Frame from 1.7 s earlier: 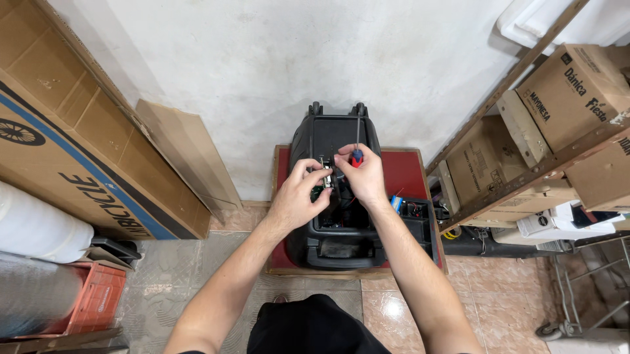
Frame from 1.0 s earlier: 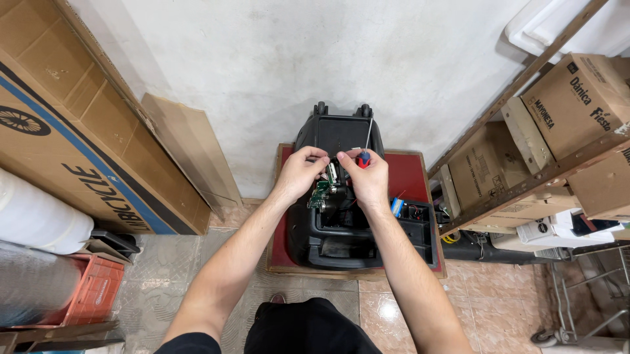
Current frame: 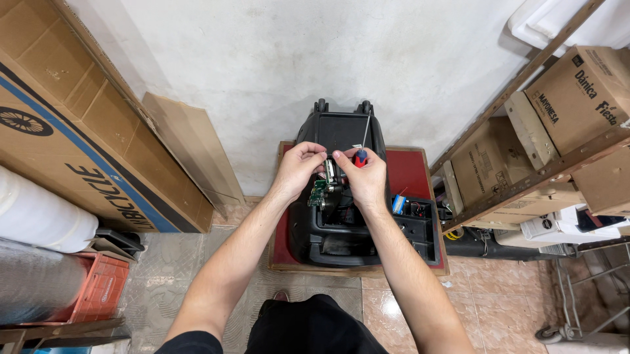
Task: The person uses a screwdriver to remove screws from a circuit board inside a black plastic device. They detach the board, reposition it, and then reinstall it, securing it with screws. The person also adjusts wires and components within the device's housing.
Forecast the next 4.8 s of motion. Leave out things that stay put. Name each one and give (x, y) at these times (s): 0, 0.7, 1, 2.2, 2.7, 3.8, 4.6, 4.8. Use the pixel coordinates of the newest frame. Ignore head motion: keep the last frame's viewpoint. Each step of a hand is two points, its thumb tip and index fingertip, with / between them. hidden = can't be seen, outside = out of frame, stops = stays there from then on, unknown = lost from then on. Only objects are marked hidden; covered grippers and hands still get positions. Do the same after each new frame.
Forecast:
left hand: (325, 154)/(325, 149) (323, 157)/(324, 151) (324, 156)/(327, 150) (326, 155)/(335, 133) (320, 154)/(326, 130) (319, 153)/(325, 131) (323, 152)/(330, 130) (323, 153)/(333, 128)
right hand: (335, 153)/(345, 155) (333, 155)/(344, 157) (332, 157)/(341, 159) (347, 150)/(344, 153) (362, 171)/(360, 152) (375, 162)/(370, 152) stops

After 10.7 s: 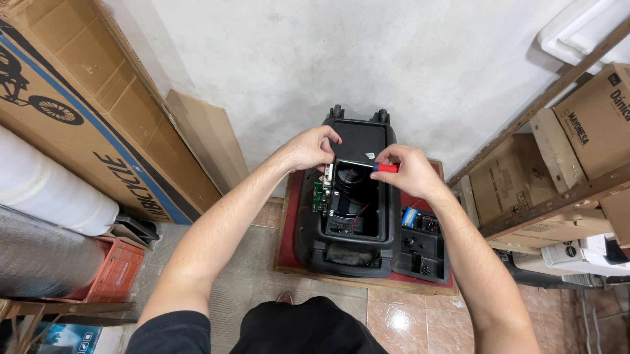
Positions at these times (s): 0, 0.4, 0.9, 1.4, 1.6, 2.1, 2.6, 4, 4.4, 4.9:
red and blue screwdriver: (373, 166) (373, 166) (375, 167) (368, 167) (368, 164) (372, 164) (363, 166) (360, 168) (368, 169) (367, 163)
black panel with circuit boards: (327, 187) (326, 186) (326, 186) (325, 184) (326, 183) (328, 184) (325, 184) (327, 183) (331, 184) (338, 178)
right hand: (372, 176)/(376, 161) (372, 177)/(376, 170) (386, 172)/(373, 170) (370, 167)/(365, 163) (373, 169)/(366, 158) (385, 171)/(370, 166) (371, 171)/(362, 163) (370, 174)/(362, 164) (372, 173)/(362, 166) (349, 186)/(363, 164)

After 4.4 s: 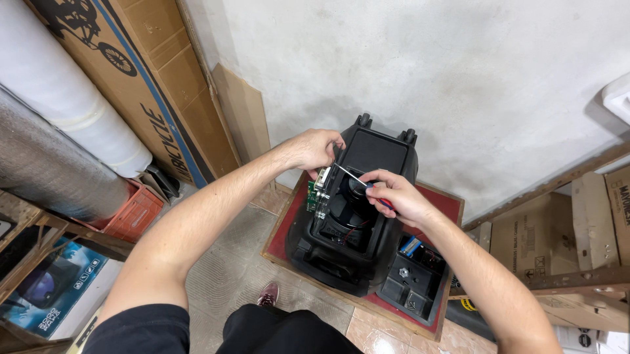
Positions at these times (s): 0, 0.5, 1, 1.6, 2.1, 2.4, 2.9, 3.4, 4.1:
red and blue screwdriver: (367, 186) (363, 178) (408, 159) (379, 130) (366, 126) (361, 132) (387, 152) (371, 210) (368, 210)
black panel with circuit boards: (323, 190) (332, 186) (341, 199) (344, 175) (345, 174) (345, 180) (335, 191) stops
left hand: (327, 163)/(340, 151) (339, 164)/(346, 149) (325, 153)/(333, 150) (324, 178)/(334, 175) (335, 180)/(338, 178) (332, 189)/(335, 187) (323, 193)/(332, 188) (327, 187)/(332, 187) (326, 187)/(331, 187)
right hand: (369, 190)/(363, 181) (338, 197)/(360, 179) (387, 169)/(403, 156) (361, 141)/(372, 126) (355, 132)/(357, 121) (352, 139)/(353, 129) (380, 160)/(384, 144) (378, 219)/(375, 209) (374, 218)/(369, 208)

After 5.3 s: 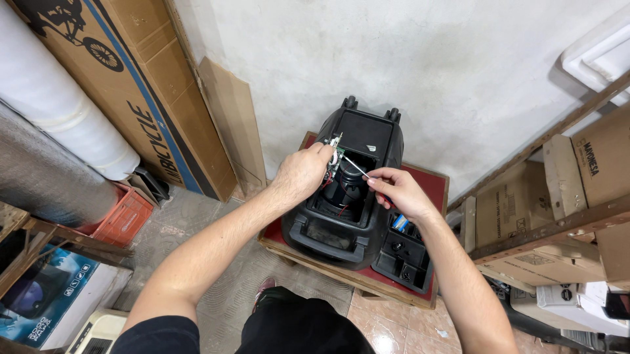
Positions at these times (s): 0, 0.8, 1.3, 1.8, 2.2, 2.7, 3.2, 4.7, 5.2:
red and blue screwdriver: (366, 176) (342, 154) (366, 152) (368, 151) (367, 151) (365, 150) (361, 152) (386, 194) (386, 195)
black panel with circuit boards: (332, 161) (328, 162) (328, 162) (331, 162) (330, 162) (330, 162) (328, 162) (342, 188) (341, 186)
left hand: (321, 164)/(326, 159) (327, 136)/(328, 135) (327, 135)/(329, 138) (329, 136)/(332, 139) (328, 136)/(332, 138) (327, 138)/(330, 139) (327, 142)/(328, 139) (312, 160)/(312, 152) (311, 159)/(313, 154)
right hand: (369, 180)/(366, 178) (337, 160)/(343, 154) (365, 159)/(364, 147) (369, 159)/(367, 149) (368, 158)/(366, 149) (369, 158)/(367, 149) (364, 157)/(362, 148) (379, 195)/(388, 189) (379, 194)/(387, 189)

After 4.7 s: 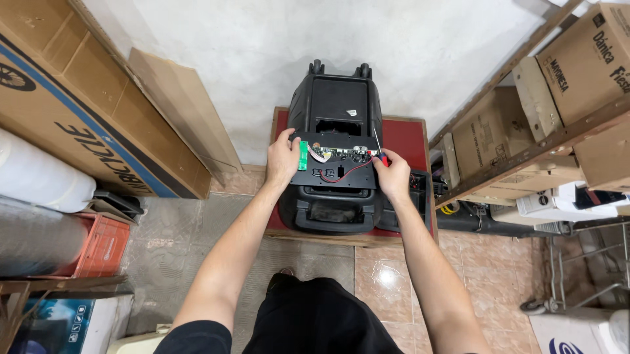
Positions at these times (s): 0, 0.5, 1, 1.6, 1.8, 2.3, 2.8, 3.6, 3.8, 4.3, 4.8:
red and blue screwdriver: (381, 154) (381, 156) (389, 168) (383, 233) (370, 237) (411, 226) (484, 206) (426, 186) (418, 177) (417, 172) (438, 164)
left hand: (298, 139)/(295, 130) (297, 138)/(297, 132) (297, 139)/(295, 133) (338, 185)/(343, 173) (365, 215)/(371, 206) (386, 204)/(381, 201) (370, 201)/(367, 195) stops
right hand: (374, 157)/(381, 149) (374, 157)/(380, 150) (388, 169)/(391, 167) (381, 239)/(390, 225) (366, 243)/(375, 228) (431, 248)/(437, 236) (469, 229)/(475, 217) (418, 188)/(421, 187) (413, 181)/(418, 180) (414, 178)/(416, 177) (423, 165)/(423, 163)

